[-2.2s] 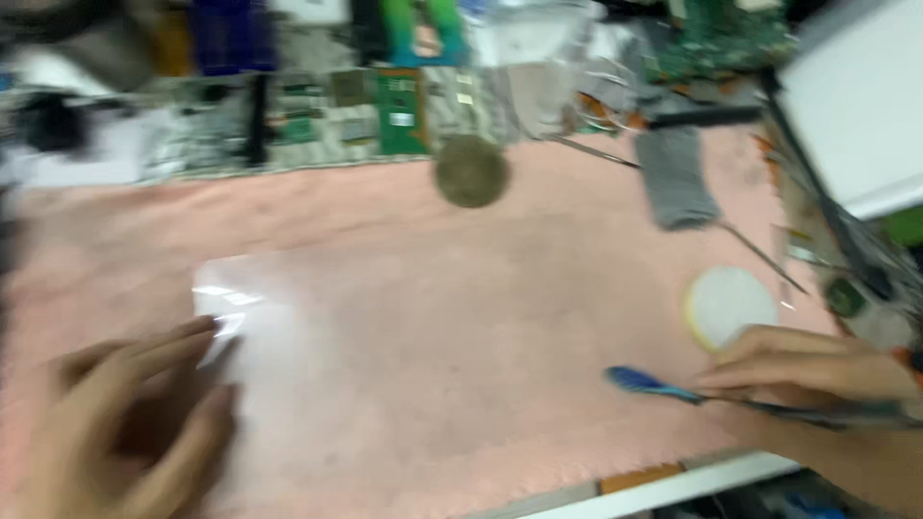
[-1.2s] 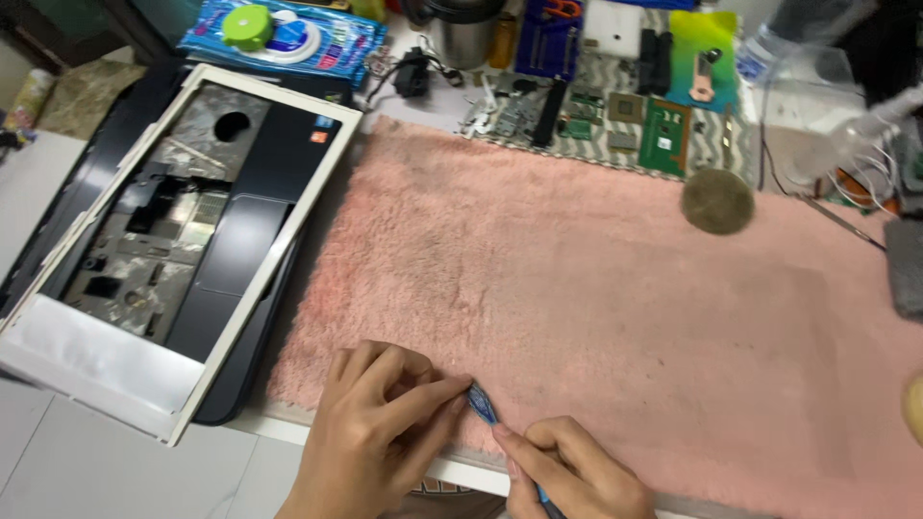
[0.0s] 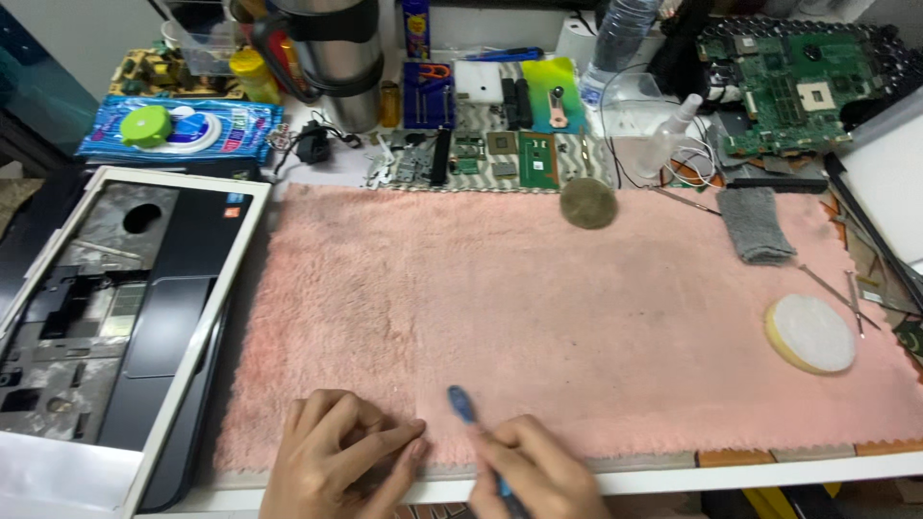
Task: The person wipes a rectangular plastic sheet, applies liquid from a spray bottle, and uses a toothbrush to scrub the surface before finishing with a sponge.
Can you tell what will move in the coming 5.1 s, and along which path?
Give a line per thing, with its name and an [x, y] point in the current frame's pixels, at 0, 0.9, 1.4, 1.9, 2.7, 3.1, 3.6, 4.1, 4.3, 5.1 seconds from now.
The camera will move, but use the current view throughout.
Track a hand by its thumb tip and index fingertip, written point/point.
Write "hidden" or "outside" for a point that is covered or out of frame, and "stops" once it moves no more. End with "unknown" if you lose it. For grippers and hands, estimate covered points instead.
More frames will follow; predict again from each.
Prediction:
blue and grey toothbrush: [493, 467] [756, 431] [552, 424] [477, 435] [714, 378] [495, 406] [546, 368] [723, 356] [610, 357] [694, 320]
right hand: [492, 452]/[470, 436] [732, 405]/[724, 375] [534, 417]/[525, 391] [457, 417]/[443, 392] [689, 370]/[683, 339] [477, 392]/[470, 377] [527, 364]/[513, 356] [701, 346]/[694, 320] [588, 353]/[576, 331] [670, 323]/[666, 290]

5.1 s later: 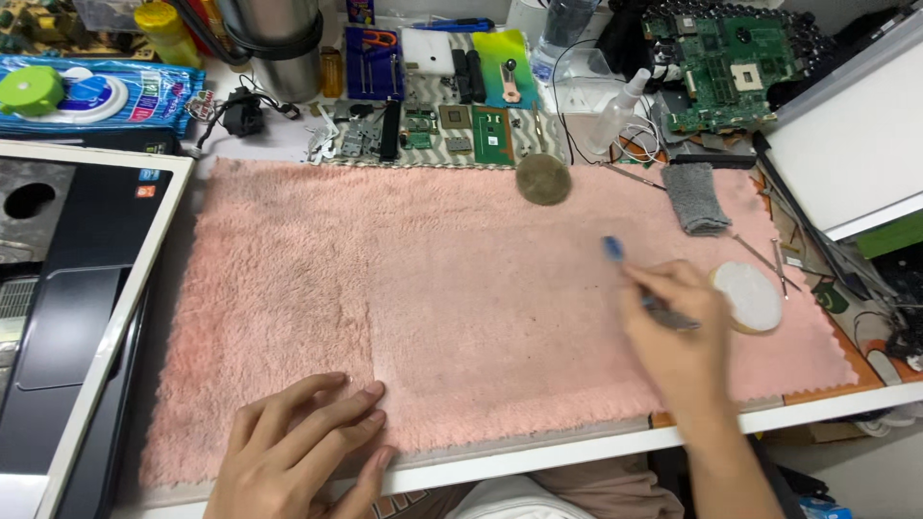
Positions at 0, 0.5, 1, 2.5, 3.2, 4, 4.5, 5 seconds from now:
blue and grey toothbrush: [643, 290] [471, 311] [592, 262] [501, 232] [468, 233] [468, 240] [463, 264] [484, 276]
left hand: [391, 448]/[382, 427] [392, 446]/[379, 430] [389, 437]/[385, 426] [384, 297]/[350, 278] [381, 291]/[355, 265] [365, 284]/[353, 255] [363, 287]/[361, 244] [336, 293]/[364, 247]
right hand: [621, 295]/[617, 263] [453, 314]/[451, 313] [572, 271]/[564, 241] [464, 247]/[448, 234] [432, 249]/[419, 231] [435, 258]/[425, 241] [432, 277]/[422, 264] [445, 291]/[438, 284]

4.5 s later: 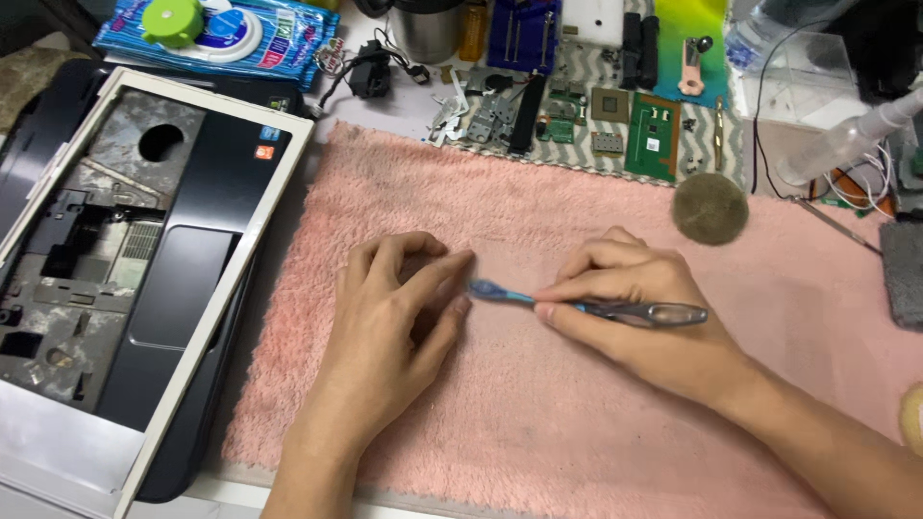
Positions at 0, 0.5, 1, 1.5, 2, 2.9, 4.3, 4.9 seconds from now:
blue and grey toothbrush: [586, 306] [611, 331] [628, 328] [609, 356] [583, 401] [600, 467] [662, 384] [619, 373]
left hand: [463, 305]/[470, 255] [433, 304]/[473, 258] [465, 304]/[472, 261] [468, 306]/[471, 261] [476, 313]/[471, 261] stops
right hand: [544, 311]/[535, 293] [558, 335]/[550, 325] [567, 337]/[560, 320] [553, 367]/[541, 351] [535, 406]/[524, 396] [546, 478]/[527, 457] [599, 401]/[588, 379] [569, 382]/[560, 370]

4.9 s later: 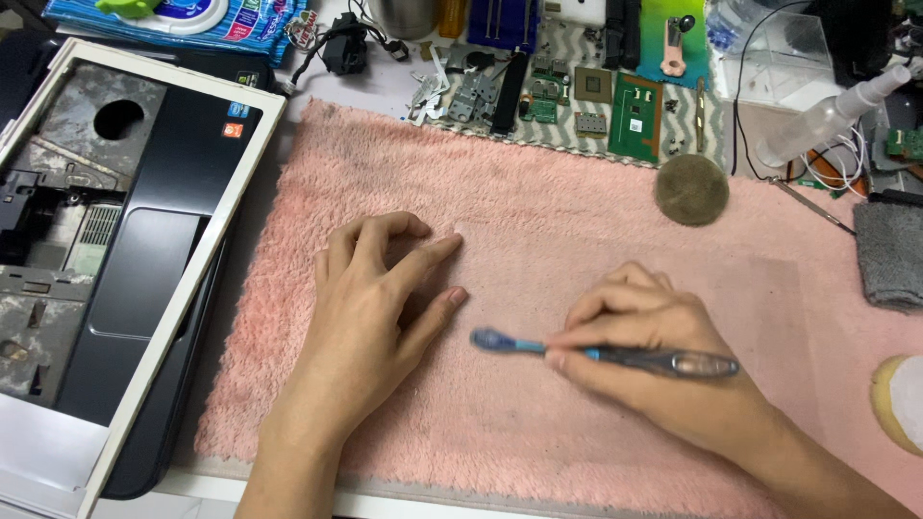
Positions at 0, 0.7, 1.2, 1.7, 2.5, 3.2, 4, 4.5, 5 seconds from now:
blue and grey toothbrush: [603, 353] [642, 299] [614, 270] [595, 277] [645, 291] [685, 311] [692, 344] [661, 368] [659, 442]
right hand: [553, 363]/[545, 352] [582, 311]/[577, 288] [565, 277]/[566, 258] [557, 280]/[552, 262] [597, 298]/[595, 277] [622, 323]/[617, 302] [626, 360]/[616, 344] [608, 384]/[599, 371] [615, 445]/[610, 438]

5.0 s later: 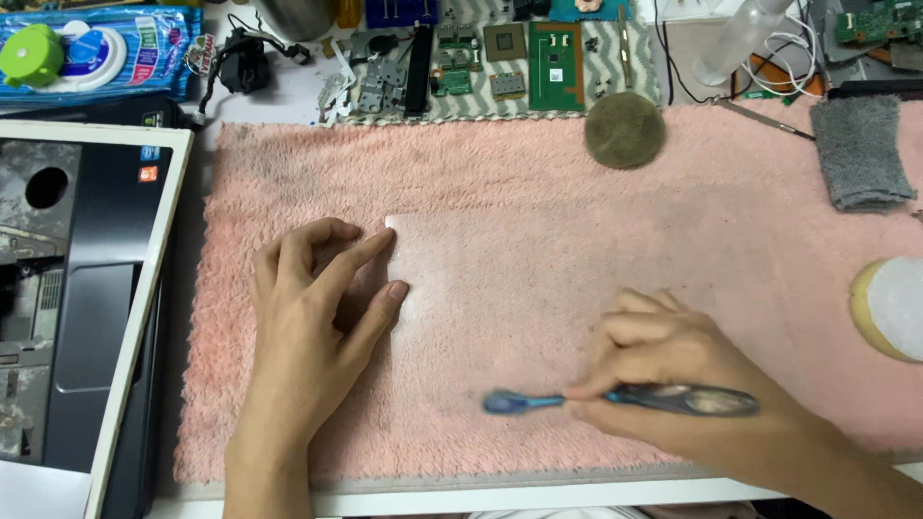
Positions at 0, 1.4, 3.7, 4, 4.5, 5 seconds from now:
blue and grey toothbrush: [619, 396] [707, 342] [690, 230] [672, 225] [689, 217] [664, 271]
right hand: [576, 407]/[570, 401] [638, 367]/[635, 342] [637, 265]/[630, 242] [629, 251]/[623, 230] [639, 235]/[638, 214] [616, 285]/[616, 275]

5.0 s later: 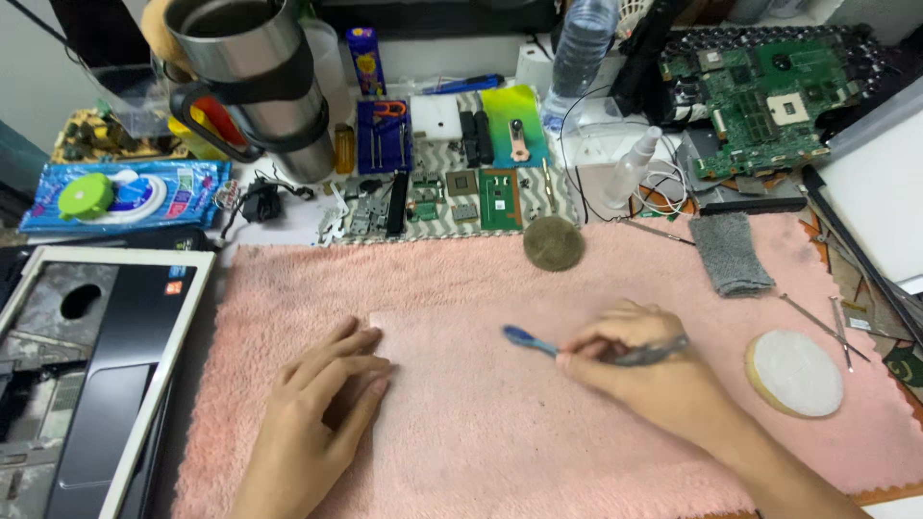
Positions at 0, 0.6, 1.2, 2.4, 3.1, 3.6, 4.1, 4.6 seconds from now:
blue and grey toothbrush: [594, 352] [633, 347] [633, 392] [690, 442] [684, 502] [743, 473] [691, 463] [702, 447]
right hand: [559, 366]/[558, 357] [597, 351]/[586, 331] [603, 391]/[591, 370] [648, 441]/[636, 406] [634, 503]/[614, 475] [694, 464]/[681, 437] [651, 458]/[636, 442] [657, 453]/[642, 427]

